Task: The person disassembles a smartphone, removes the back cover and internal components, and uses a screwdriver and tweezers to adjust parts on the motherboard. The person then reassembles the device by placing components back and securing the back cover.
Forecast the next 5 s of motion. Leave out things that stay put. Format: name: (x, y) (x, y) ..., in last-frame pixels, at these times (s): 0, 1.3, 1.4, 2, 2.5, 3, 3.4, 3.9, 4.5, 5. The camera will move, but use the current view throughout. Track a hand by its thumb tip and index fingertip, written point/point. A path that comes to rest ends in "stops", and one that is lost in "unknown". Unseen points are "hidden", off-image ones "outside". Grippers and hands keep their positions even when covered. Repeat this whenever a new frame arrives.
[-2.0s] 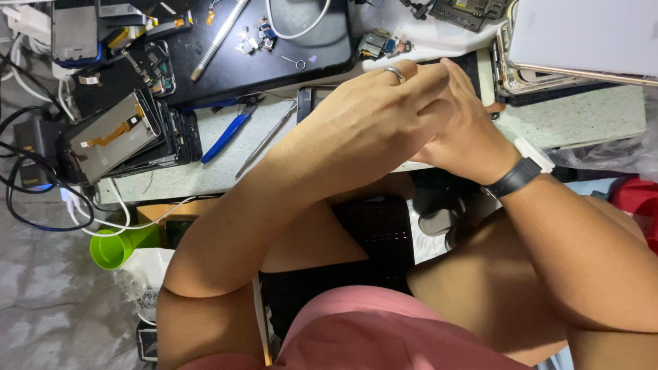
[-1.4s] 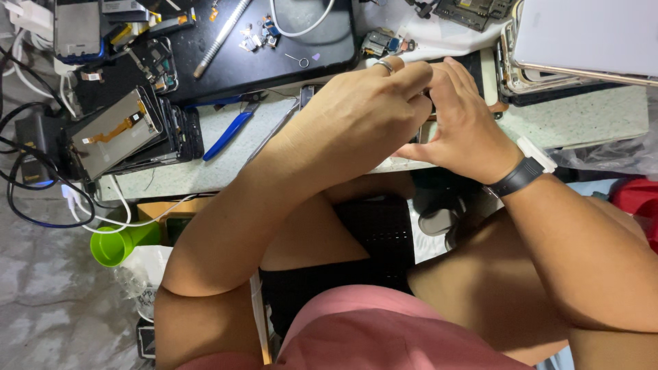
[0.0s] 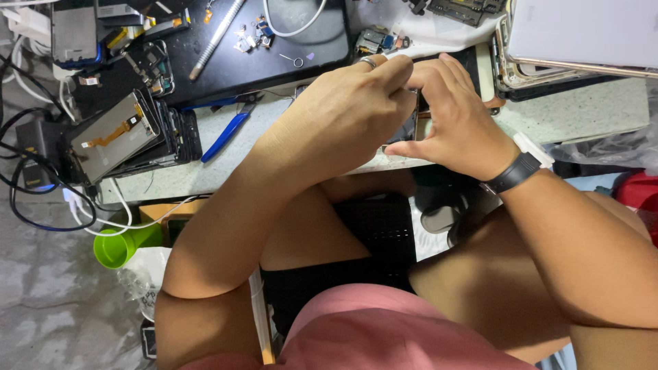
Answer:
left hand: (385, 125)/(386, 110) (401, 129)/(390, 125) (399, 126)/(389, 121) (409, 125)/(395, 123) (418, 113)/(411, 110) (415, 113)/(419, 104) (421, 121)/(430, 103) (415, 118)/(429, 95) (407, 109)/(410, 89) (410, 108)/(408, 92)

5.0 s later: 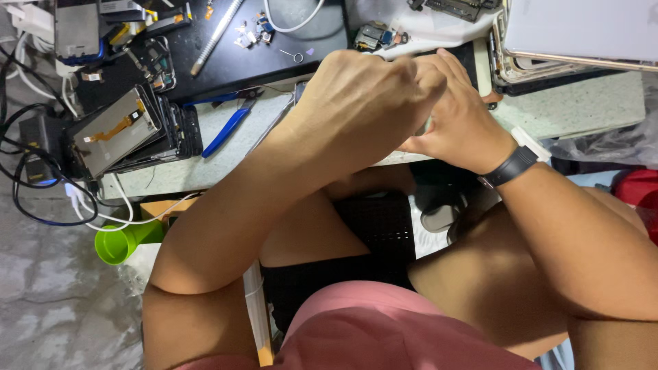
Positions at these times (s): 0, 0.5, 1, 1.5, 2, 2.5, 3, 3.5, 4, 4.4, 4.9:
silver precision screwdriver with red cap: hidden hidden hidden hidden (367, 110) (361, 114) (360, 113) (358, 115) (359, 108) (349, 104) (325, 147)
left hand: (408, 104)/(405, 87) (405, 118)/(412, 97) (402, 116)/(414, 84) (404, 114)/(403, 82) (372, 112)/(359, 103) (348, 113)/(351, 107) (347, 110)/(348, 106) (345, 112)/(349, 107) (344, 111)/(347, 106) (334, 109)/(336, 104) (311, 160)/(322, 141)
right hand: (392, 141)/(401, 78) (395, 141)/(403, 76) (391, 141)/(403, 74) (390, 142)/(397, 75) (386, 150)/(393, 78) (384, 150)/(391, 78) stops

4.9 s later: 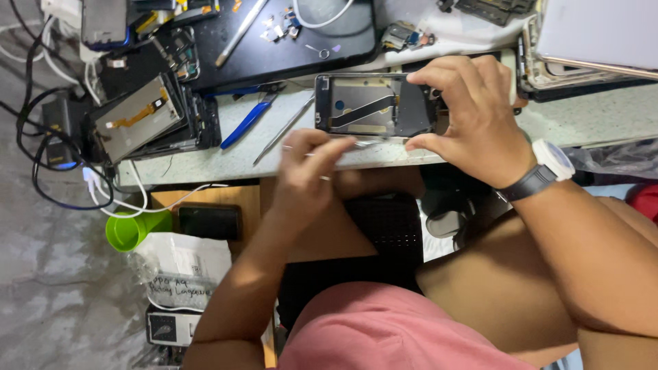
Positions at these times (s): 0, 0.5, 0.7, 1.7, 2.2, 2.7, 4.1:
silver precision screwdriver with red cap: (347, 146) (370, 133) (371, 144) (379, 138) (378, 137) (375, 138) (378, 132)
left hand: (332, 159)/(347, 140) (354, 143)/(365, 127) (359, 152)/(371, 137) (362, 150)/(376, 132) (368, 142)/(377, 129) (372, 145)/(376, 132) (370, 139)/(374, 128)
right hand: (409, 149)/(419, 79) (428, 131)/(418, 75) (428, 123)/(419, 58) (419, 114)/(419, 93) (417, 115)/(417, 92) (414, 114)/(413, 93) (417, 108)/(413, 92)

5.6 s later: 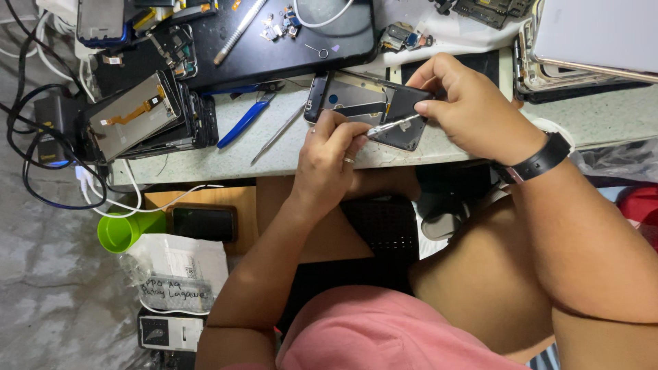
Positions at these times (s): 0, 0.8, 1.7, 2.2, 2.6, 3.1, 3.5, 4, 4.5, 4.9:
opened smartphone chassis: (367, 109) (365, 106) (367, 107) (377, 102) (384, 93) stops
silver precision screwdriver with red cap: (373, 131) (374, 130) (357, 114) (315, 126) (379, 112) (399, 104) (406, 102) (425, 107) (420, 98) hidden
left hand: (364, 137)/(367, 127) (364, 138)/(365, 127) (349, 126)/(350, 117) (320, 130)/(300, 117) (388, 114)/(385, 97) (411, 104)/(418, 86) (414, 105)/(422, 80) (417, 112)/(440, 89) (410, 106)/(435, 84) (409, 109)/(428, 99)
right hand: (418, 107)/(416, 88) (416, 104)/(414, 90) (419, 97)/(415, 86) (418, 78)/(413, 66) (424, 114)/(414, 79) (422, 112)/(413, 77) (422, 111)/(416, 76) (420, 99)/(415, 72) (420, 110)/(417, 76) (422, 101)/(417, 73)

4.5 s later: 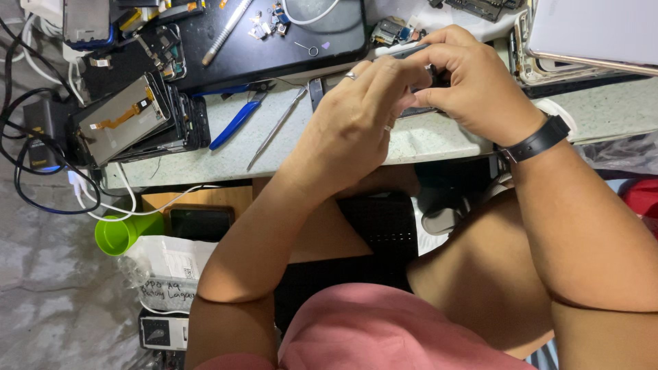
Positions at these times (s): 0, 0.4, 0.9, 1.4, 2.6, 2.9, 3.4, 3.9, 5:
left hand: (396, 102)/(419, 78) (395, 104)/(412, 94) (353, 102)/(375, 79) (368, 105)/(389, 88) (386, 99)/(396, 87) (390, 95)/(397, 83) (399, 102)/(409, 92) (422, 101)/(413, 97) (409, 84)/(408, 77)
right hand: (410, 105)/(405, 71) (411, 96)/(405, 68) (412, 112)/(399, 63) (410, 112)/(399, 60) (412, 113)/(400, 60) (411, 113)/(401, 61) (422, 90)/(407, 58) stops

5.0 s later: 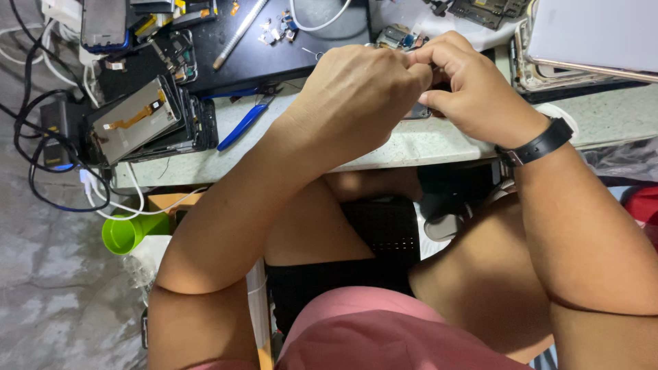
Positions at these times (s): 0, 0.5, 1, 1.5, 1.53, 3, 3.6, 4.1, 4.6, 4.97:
left hand: (404, 91)/(403, 84) (387, 101)/(399, 93) (410, 90)/(408, 78) (408, 100)/(405, 78) (408, 101)/(406, 79) (390, 109)/(388, 97) (392, 110)/(392, 97) (396, 100)/(396, 86) (396, 105)/(378, 92) (346, 138)/(331, 117)
right hand: (422, 99)/(407, 65) (423, 98)/(410, 66) (410, 111)/(407, 65) (414, 122)/(405, 63) (414, 121)/(405, 63) (412, 130)/(402, 78) (412, 129)/(402, 74) (411, 127)/(401, 73) (415, 124)/(402, 84) (410, 101)/(395, 84)

